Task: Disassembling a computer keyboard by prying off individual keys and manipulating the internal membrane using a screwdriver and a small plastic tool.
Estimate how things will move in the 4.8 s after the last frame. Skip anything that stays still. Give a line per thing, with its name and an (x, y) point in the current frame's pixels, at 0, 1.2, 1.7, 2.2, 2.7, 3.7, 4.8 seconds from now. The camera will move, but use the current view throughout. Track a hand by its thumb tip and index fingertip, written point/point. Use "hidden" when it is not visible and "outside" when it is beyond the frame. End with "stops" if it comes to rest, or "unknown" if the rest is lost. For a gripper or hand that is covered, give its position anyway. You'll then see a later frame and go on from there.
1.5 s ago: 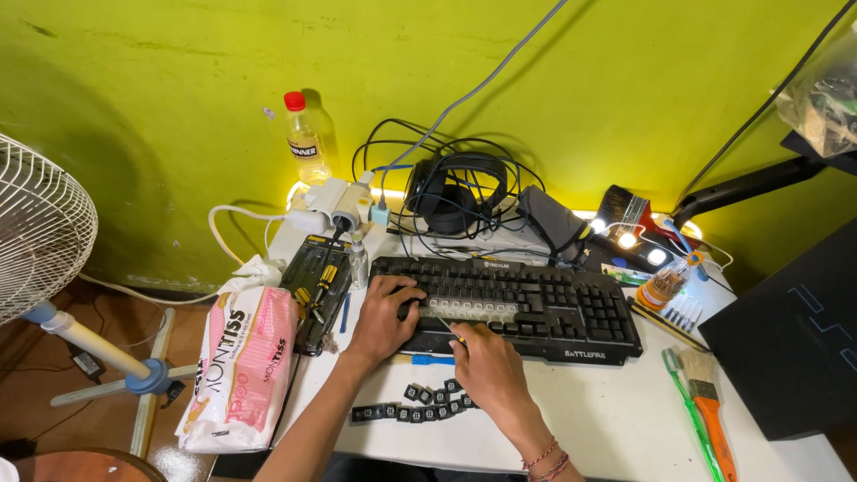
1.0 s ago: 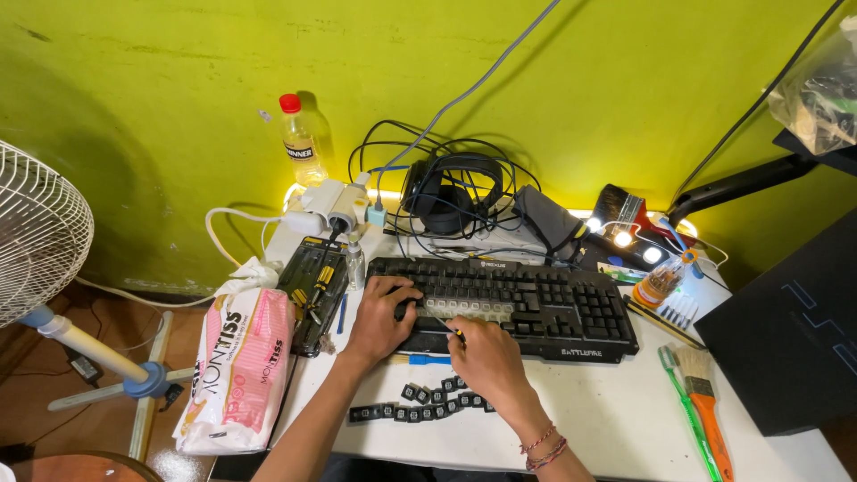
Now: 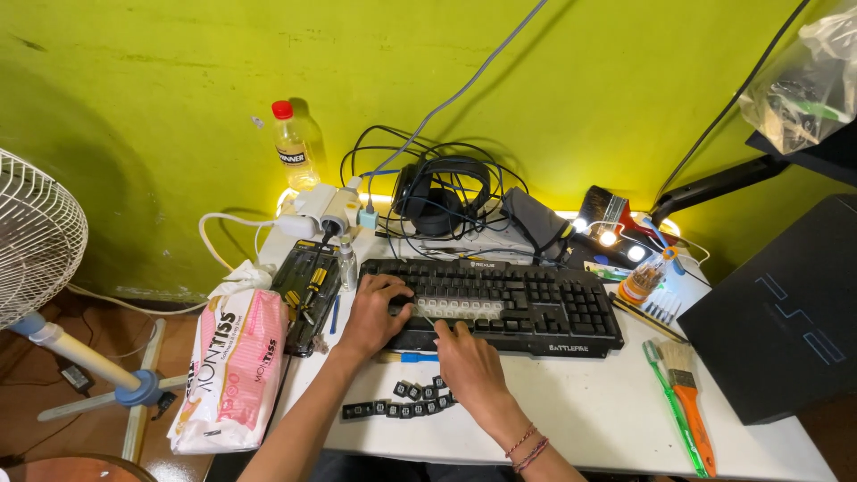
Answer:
yellow and black screwdriver: (435, 327) hidden hidden (437, 322) (439, 325) (454, 329) (453, 334)

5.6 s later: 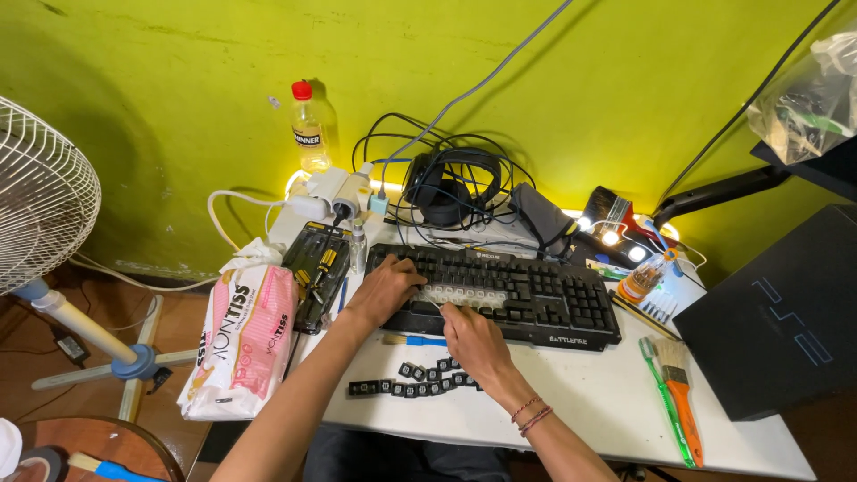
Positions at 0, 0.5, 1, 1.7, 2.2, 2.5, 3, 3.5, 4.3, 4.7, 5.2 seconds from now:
yellow and black screwdriver: (441, 309) (448, 315) (441, 312) (432, 308) (436, 303) (438, 303) (443, 303) (448, 303) (437, 316) (415, 326) (432, 320)
left hand: (415, 288)/(422, 283) (412, 287)/(417, 281) (414, 289)/(422, 275) (409, 289)/(423, 278) (413, 286)/(423, 277) (416, 282)/(425, 273) (421, 267)/(424, 263) (415, 276)/(420, 266) (396, 345)/(401, 340) (391, 361)/(399, 357) (397, 355)/(404, 349)
right hand: (451, 321)/(444, 314) (447, 318)/(440, 314) (448, 326)/(434, 306) (447, 331)/(436, 314) (444, 316)/(439, 310) (447, 312)/(442, 305) (450, 311)/(444, 302) (449, 307)/(445, 300) (425, 330)/(425, 317) (409, 346)/(403, 331) (429, 341)/(423, 331)

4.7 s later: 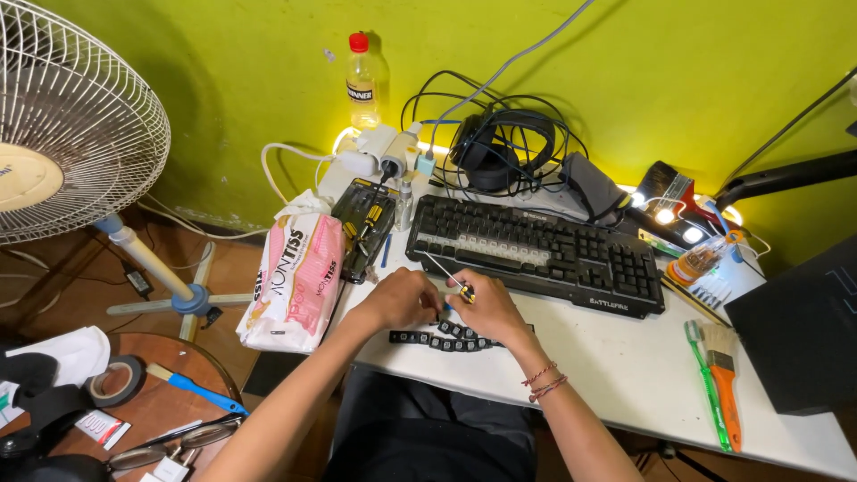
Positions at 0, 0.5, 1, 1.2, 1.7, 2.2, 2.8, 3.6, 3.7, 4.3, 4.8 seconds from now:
yellow and black screwdriver: (458, 284) (476, 280) (506, 286) (509, 279) (484, 264) (476, 259) (468, 253) (475, 254) (482, 258) (468, 268) (455, 273)
left hand: (432, 316)/(439, 313) (439, 309)/(445, 305) (453, 272)/(460, 266) (434, 246)/(451, 234) (444, 239)/(458, 226) (447, 237)/(462, 232) (444, 238)/(459, 232) (451, 236)/(456, 235) (449, 231)/(459, 227) (432, 308)/(439, 301) (432, 317)/(441, 310)
right hand: (451, 301)/(446, 288) (471, 299)/(465, 289) (496, 299)/(496, 294) (503, 287)/(498, 277) (487, 270)/(479, 257) (479, 280)/(469, 260) (482, 284)/(474, 262) (482, 274)/(478, 261) (486, 271)/(482, 257) (461, 279)/(464, 270) (447, 290)/(451, 277)

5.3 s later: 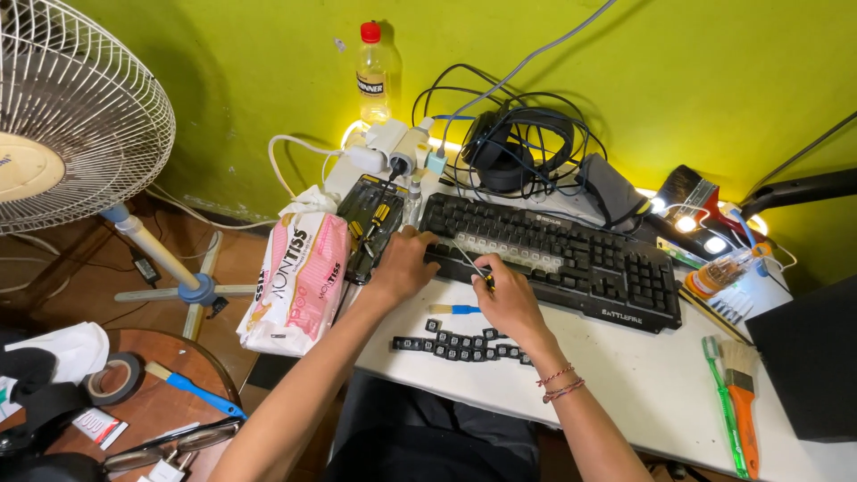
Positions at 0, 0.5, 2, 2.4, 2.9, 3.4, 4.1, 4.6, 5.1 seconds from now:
yellow and black screwdriver: (482, 273) (490, 271) (467, 264) (467, 266) (469, 268) (470, 270) (472, 270) (473, 270) (472, 263)
left hand: (434, 266)/(436, 243) (442, 259)/(434, 242) (445, 243)/(452, 233) (448, 243)/(451, 232) (446, 244)/(451, 233) (442, 244)/(451, 239) (441, 244)/(449, 241) (446, 245)/(450, 238) (445, 254)/(450, 250)
right hand: (477, 281)/(476, 268) (484, 275)/(473, 258) (473, 274)/(469, 262) (475, 273)/(471, 263) (474, 288)/(470, 266) (474, 283)/(470, 271) (470, 289)/(469, 271) (476, 284)/(473, 272) (457, 264)/(461, 259)

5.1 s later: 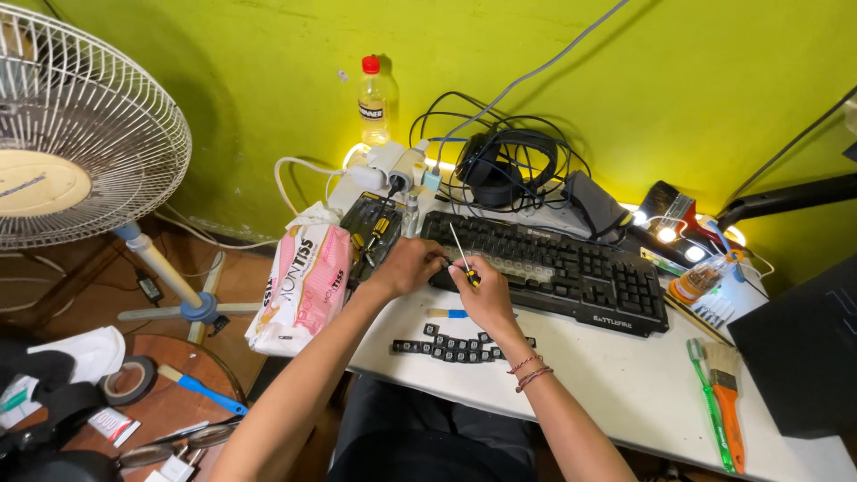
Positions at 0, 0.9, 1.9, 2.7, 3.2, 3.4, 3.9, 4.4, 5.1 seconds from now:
yellow and black screwdriver: (467, 266) (442, 295) (470, 275) hidden hidden hidden (468, 271) (429, 298) (442, 298)
black keycap: (445, 262) (421, 321) (431, 330) stops
wide black keycap: hidden hidden hidden hidden hidden hidden (443, 264) (432, 288) (414, 324)
left hand: (443, 260)/(447, 257) (416, 327)/(427, 316) (422, 265)/(429, 254) (433, 251)/(436, 241) (428, 250)/(430, 248) (428, 248)/(431, 246) (440, 268)/(438, 266) (410, 303)/(413, 306) (413, 317)/(418, 318)
right hand: (454, 267)/(457, 263) (430, 307)/(433, 303) (467, 282)/(464, 275) (456, 284)/(459, 272) (454, 288)/(459, 274) (455, 284)/(460, 271) (453, 268)/(456, 260) (418, 307)/(419, 299) (431, 306)/(428, 298)

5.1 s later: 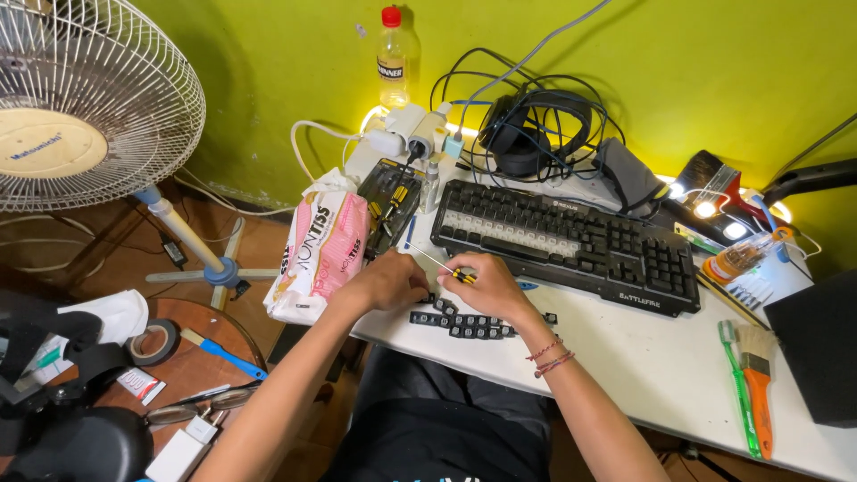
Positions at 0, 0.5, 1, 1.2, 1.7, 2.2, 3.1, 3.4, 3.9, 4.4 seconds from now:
yellow and black screwdriver: (455, 273) (483, 268) (520, 275) (538, 282) (540, 283) (547, 283) (550, 289) stops
small blue-handled brush: (522, 285) (522, 285) (522, 285) (568, 265) (572, 259) (616, 250) (664, 185) (640, 171) (626, 178) (613, 164)
left hand: (425, 291)/(430, 292) (434, 272)/(441, 268) (476, 267)/(481, 260) (492, 278)/(489, 269) (485, 286)/(491, 264) (488, 282)/(503, 266) (547, 261)/(541, 250) (508, 240)/(510, 234) (470, 240)/(467, 233) (466, 238)/(469, 230)
right hand: (443, 280)/(441, 272) (482, 273)/(476, 261) (522, 279)/(517, 272) (545, 288)/(539, 282) (547, 288)/(541, 282) (546, 282)/(541, 269) (562, 267)/(557, 261) (585, 257)/(575, 249) (595, 252)/(589, 248) (596, 246)/(593, 248)

